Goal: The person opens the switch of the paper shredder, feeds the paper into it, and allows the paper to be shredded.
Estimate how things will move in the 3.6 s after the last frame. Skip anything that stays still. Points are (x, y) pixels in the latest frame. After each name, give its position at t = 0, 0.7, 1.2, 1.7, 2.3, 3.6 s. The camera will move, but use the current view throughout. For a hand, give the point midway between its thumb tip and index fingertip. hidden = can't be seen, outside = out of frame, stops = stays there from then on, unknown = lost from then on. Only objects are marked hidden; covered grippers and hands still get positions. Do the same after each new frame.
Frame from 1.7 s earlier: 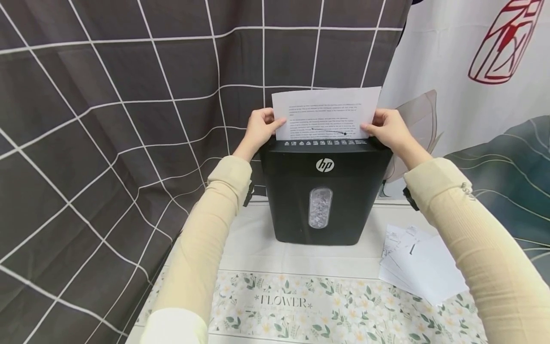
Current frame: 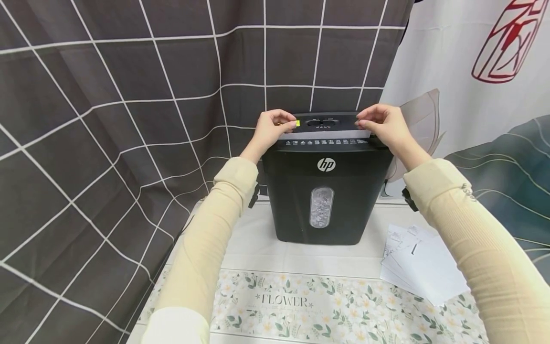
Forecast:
left hand: (299, 121) (298, 116) (297, 113) (314, 120) (330, 154) (352, 237)
right hand: (361, 119) (363, 116) (363, 116) (371, 123) (397, 143) (442, 228)

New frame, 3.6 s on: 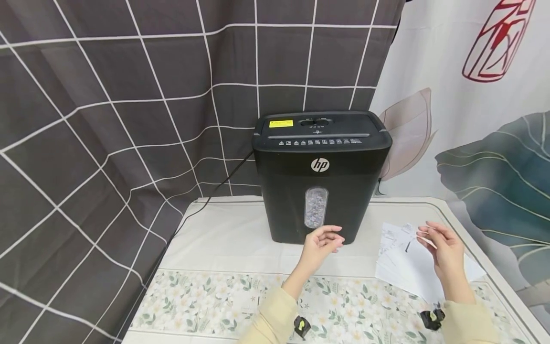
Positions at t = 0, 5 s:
printed text sheet with torn edge: (424, 268) (398, 268)
left hand: (347, 237) (367, 271)
right hand: (435, 226) (429, 254)

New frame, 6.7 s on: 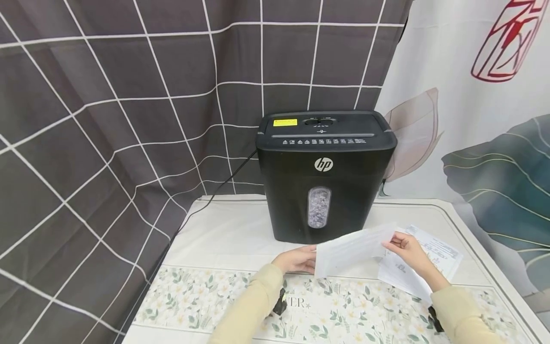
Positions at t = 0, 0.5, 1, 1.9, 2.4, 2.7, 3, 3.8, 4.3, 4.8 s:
printed text sheet with torn edge: (354, 251) (342, 239) (328, 228) (322, 200) (327, 157) (329, 127) (328, 102) (325, 104) (323, 112) (324, 115)
left hand: (329, 253) (310, 234) (302, 229) (291, 200) (291, 158) (291, 128) (290, 106) (293, 107) (294, 118) (292, 124)
right hand: (388, 244) (381, 241) (369, 232) (369, 203) (378, 165) (384, 130) (383, 107) (377, 109) (371, 120) (370, 123)

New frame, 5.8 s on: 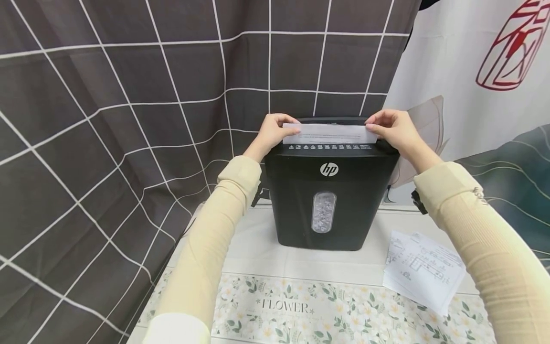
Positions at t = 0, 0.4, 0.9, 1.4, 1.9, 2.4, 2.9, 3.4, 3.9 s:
left hand: (303, 126) (305, 126) (306, 125) (305, 122) (301, 125) (307, 145) (334, 195) (348, 232) (355, 264)
right hand: (370, 125) (369, 124) (370, 123) (378, 121) (383, 131) (396, 143) (411, 171) (421, 194) (422, 227)

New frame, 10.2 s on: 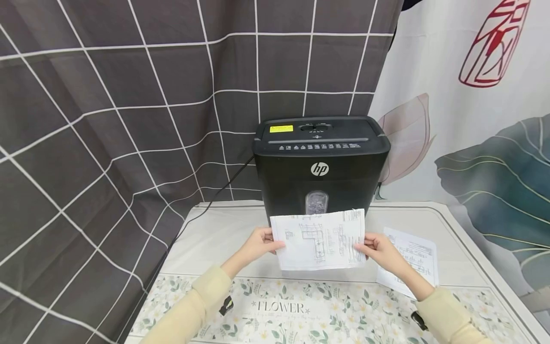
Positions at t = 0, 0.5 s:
sheet with technical drawing: (319, 240) (316, 212)
left hand: (288, 240) (283, 219)
right hand: (357, 246) (358, 221)

